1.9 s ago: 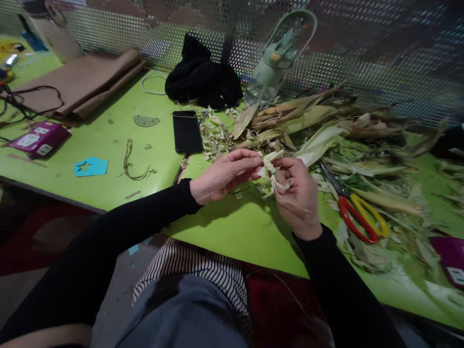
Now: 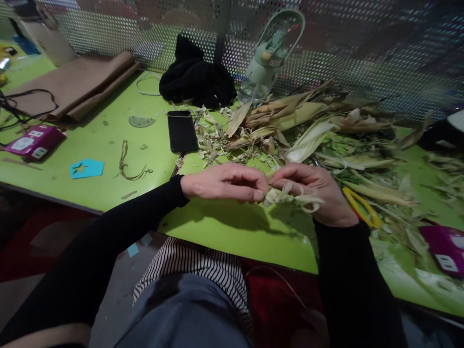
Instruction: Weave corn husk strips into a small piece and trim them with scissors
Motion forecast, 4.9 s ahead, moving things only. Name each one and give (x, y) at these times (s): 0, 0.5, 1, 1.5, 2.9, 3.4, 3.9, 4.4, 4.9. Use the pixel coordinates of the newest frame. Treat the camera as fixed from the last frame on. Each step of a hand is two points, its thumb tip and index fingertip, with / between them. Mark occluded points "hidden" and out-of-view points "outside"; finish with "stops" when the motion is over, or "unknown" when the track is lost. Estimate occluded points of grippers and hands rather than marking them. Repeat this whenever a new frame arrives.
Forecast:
small woven corn husk piece: (283, 196) (249, 162) (261, 182) (262, 160) (261, 162) (260, 168) (254, 171) (242, 172) (252, 188)
left hand: (264, 196)/(258, 201) (248, 153)/(243, 160) (251, 189)/(249, 194) (259, 159)/(251, 166) (258, 161)/(252, 164) (254, 170)/(250, 174) (253, 162)/(250, 164) (243, 151)/(239, 153) (254, 170)/(250, 173)
right hand: (267, 179)/(267, 184) (247, 174)/(245, 176) (263, 172)/(261, 177) (253, 169)/(258, 164) (257, 167)/(260, 174) (262, 162)/(266, 176) (251, 172)/(250, 178) (246, 178)/(246, 186) (261, 169)/(260, 177)

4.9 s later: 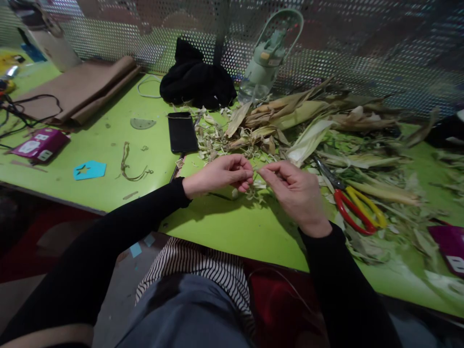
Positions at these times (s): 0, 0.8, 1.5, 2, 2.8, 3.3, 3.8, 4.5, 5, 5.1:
small woven corn husk piece: (252, 188) (251, 204) (249, 189) (244, 184) (249, 182) (249, 184) (249, 182) stops
left hand: (254, 170)/(250, 172) (260, 191)/(254, 193) (257, 171)/(250, 172) (249, 165)/(245, 170) (255, 173)/(248, 174) (254, 180)/(247, 180) (252, 181)/(247, 178) (250, 180)/(245, 173) (245, 178)/(251, 172) (246, 179)/(251, 171)
right hand: (261, 169)/(261, 177) (253, 173)/(255, 177) (255, 174)/(258, 174) (249, 178)/(247, 175) (251, 173)/(247, 172) (252, 179)/(250, 185) (252, 179)/(248, 181) (248, 181)/(251, 179) (246, 178)/(249, 176) (248, 177)/(251, 178)

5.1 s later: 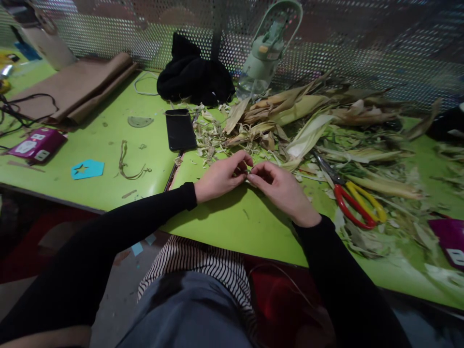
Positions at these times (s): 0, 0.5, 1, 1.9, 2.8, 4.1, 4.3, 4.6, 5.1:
small woven corn husk piece: (246, 176) (247, 179) (248, 179) (249, 179) (252, 185) (248, 181) stops
left hand: (244, 175)/(250, 167) (243, 175)/(249, 165) (243, 174)/(251, 164) (243, 174)/(249, 169) (249, 170)/(242, 179) (250, 155)/(246, 167) (249, 163)/(251, 163) (249, 163)/(251, 159) (253, 179)/(253, 165)
right hand: (247, 173)/(250, 175) (251, 172)/(252, 176) (248, 174)/(244, 177) (247, 175)/(250, 180) (256, 173)/(259, 179) (254, 168)/(255, 176) (256, 166)/(257, 172) (256, 165)/(258, 172) (250, 167)/(252, 173)

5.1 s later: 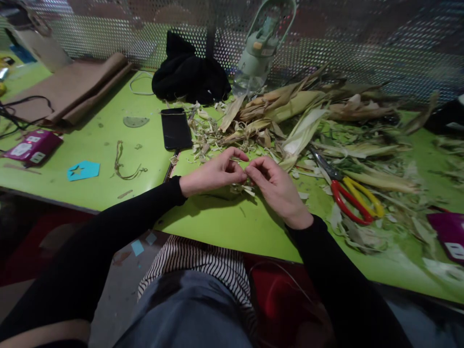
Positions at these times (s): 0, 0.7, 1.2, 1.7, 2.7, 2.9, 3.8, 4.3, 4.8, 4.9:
left hand: (248, 176)/(248, 163) (244, 171)/(244, 159) (240, 173)/(243, 166) (237, 170)/(241, 172) (239, 172)/(239, 171) (239, 175)/(238, 177) (235, 172)/(234, 174) (233, 174)/(233, 178) (233, 179)/(232, 182) (233, 179)/(232, 182)
right hand: (245, 165)/(247, 171) (238, 173)/(246, 168) (241, 170)/(244, 173) (240, 169)/(245, 173) (243, 170)/(244, 175) (244, 170)/(244, 174) (252, 168)/(252, 174) (260, 161)/(258, 165) (247, 169)/(245, 174) (247, 170)/(244, 175)

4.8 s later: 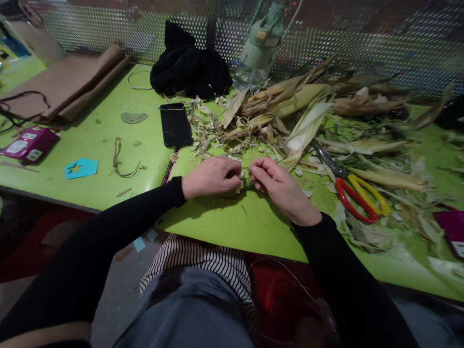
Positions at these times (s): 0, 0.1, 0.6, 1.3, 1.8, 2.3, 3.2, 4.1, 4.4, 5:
small woven corn husk piece: (244, 179) (244, 179) (242, 181) (240, 181) (239, 182) (242, 182) (253, 167) (253, 168) (255, 172) (248, 168)
left hand: (235, 176)/(234, 180) (235, 176)/(233, 180) (235, 177)/(231, 180) (235, 177)/(230, 181) (234, 176)/(233, 179) (239, 172)/(236, 177) (253, 166)/(247, 165) (254, 162)/(247, 166) (259, 172)/(251, 169) (252, 161)/(248, 161)
right hand: (249, 167)/(247, 171) (249, 168)/(246, 173) (242, 172)/(246, 177) (241, 175)/(244, 180) (242, 184)/(240, 192) (251, 187)/(248, 196) (266, 155)/(255, 157) (252, 162)/(255, 163) (253, 164)/(259, 168) (257, 160)/(253, 159)

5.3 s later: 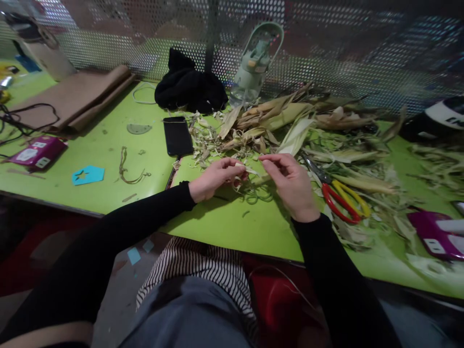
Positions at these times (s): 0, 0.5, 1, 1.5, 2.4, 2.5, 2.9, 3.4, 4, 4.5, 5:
small woven corn husk piece: (244, 177) (242, 173) (241, 176) (242, 177) (242, 171) (242, 171) (243, 164) (246, 168) (247, 171) (246, 179) (248, 180)
scissors with red and yellow handles: (328, 184) (328, 184) (331, 184) (368, 174) (285, 190) (286, 190) (297, 197) (296, 203) (296, 200) (299, 204) (305, 204)
left hand: (247, 167)/(243, 169) (243, 164)/(241, 164) (245, 168)/(241, 168) (248, 168)/(244, 168) (250, 167)/(248, 166) (249, 168)/(248, 167) (245, 156)/(243, 155) (252, 162)/(246, 160) (253, 165)/(245, 161) (253, 173)/(257, 157) (253, 175)/(260, 164)
right hand: (265, 161)/(259, 160) (324, 192)/(331, 198) (339, 204)/(346, 201) (349, 186)/(363, 189) (285, 197)/(280, 207) (284, 197)/(284, 207) (300, 208)/(292, 215) (308, 216)/(286, 223) (309, 211)/(287, 221) (309, 217)/(295, 226) (310, 218)/(295, 221)

